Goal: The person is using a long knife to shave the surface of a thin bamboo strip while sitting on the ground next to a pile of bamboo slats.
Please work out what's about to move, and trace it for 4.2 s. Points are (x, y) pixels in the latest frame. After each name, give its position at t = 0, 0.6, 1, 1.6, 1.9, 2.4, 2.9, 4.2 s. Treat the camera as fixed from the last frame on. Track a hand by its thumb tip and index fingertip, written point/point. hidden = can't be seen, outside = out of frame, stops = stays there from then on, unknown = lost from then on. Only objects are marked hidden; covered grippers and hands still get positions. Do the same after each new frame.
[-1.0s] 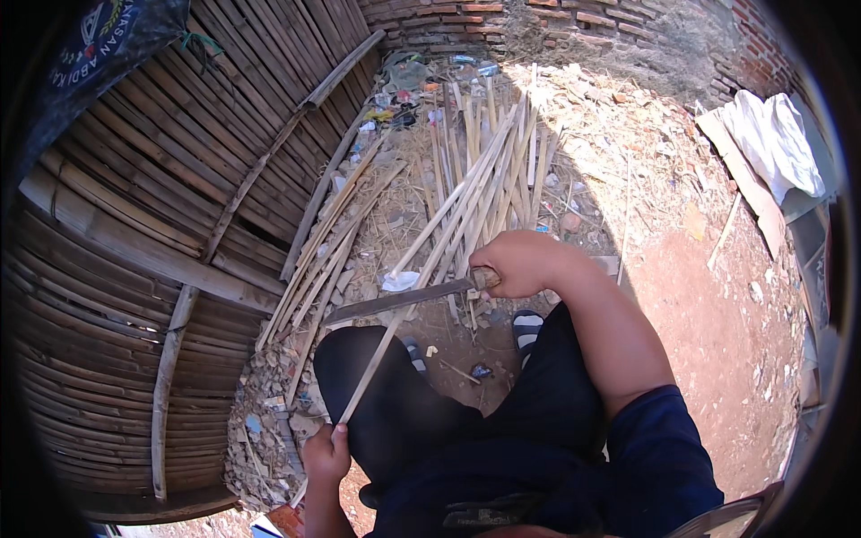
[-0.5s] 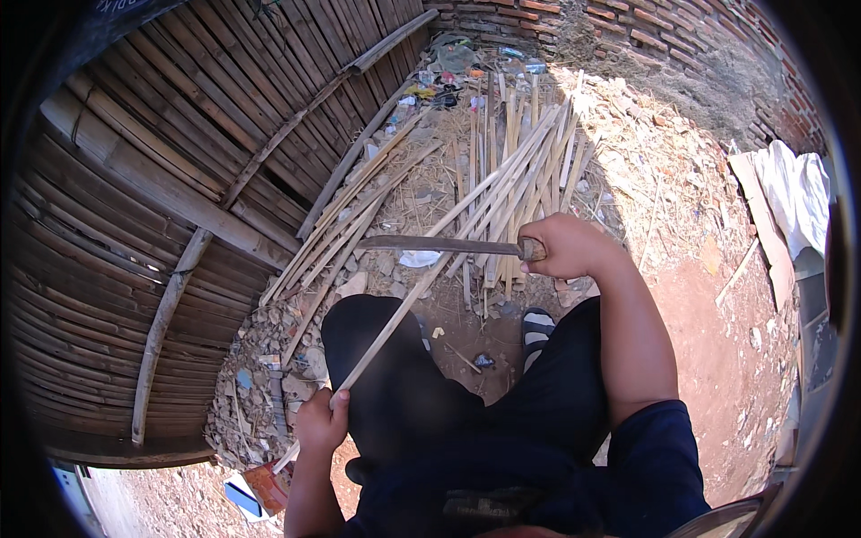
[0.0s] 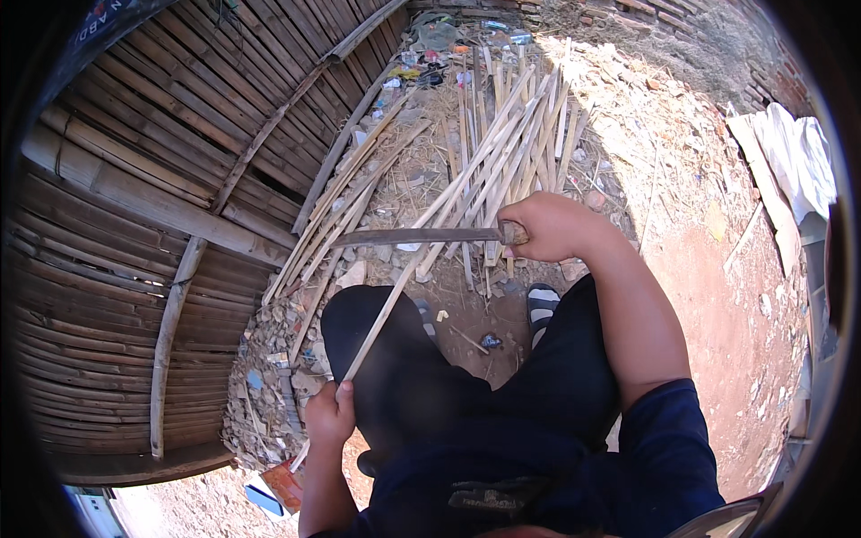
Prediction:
long knife with wooden handle: (428, 235) (421, 255) (490, 122) (498, 128) (429, 264) (444, 217) (466, 160) (441, 217)
right hand: (513, 251)/(513, 229) (508, 260)/(501, 234) (533, 191)/(537, 167) (543, 190)/(549, 171) (514, 261)/(510, 236) (521, 244)/(518, 217) (533, 216)/(534, 185) (520, 249)/(513, 217)

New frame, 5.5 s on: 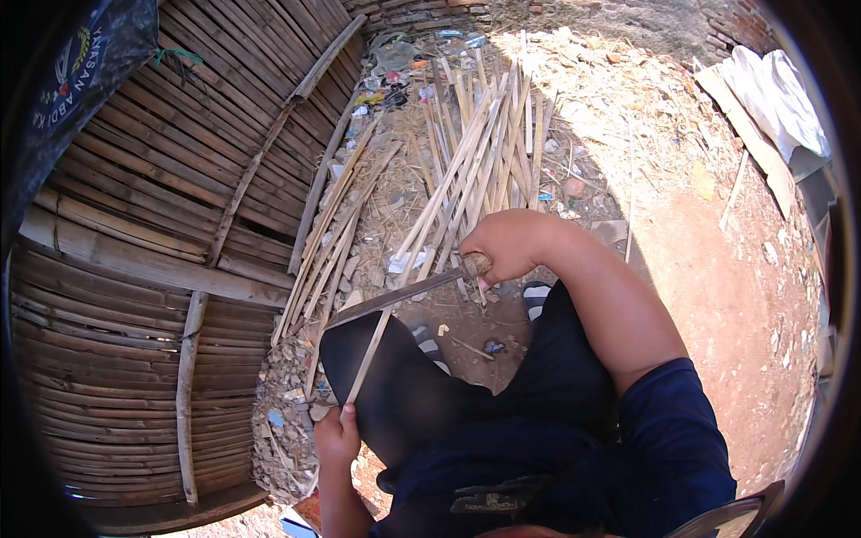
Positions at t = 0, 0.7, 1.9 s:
long knife with wooden handle: (408, 291) (418, 250) (407, 288)
right hand: (487, 279)/(472, 250) (498, 250)/(495, 223) (486, 268)/(475, 243)

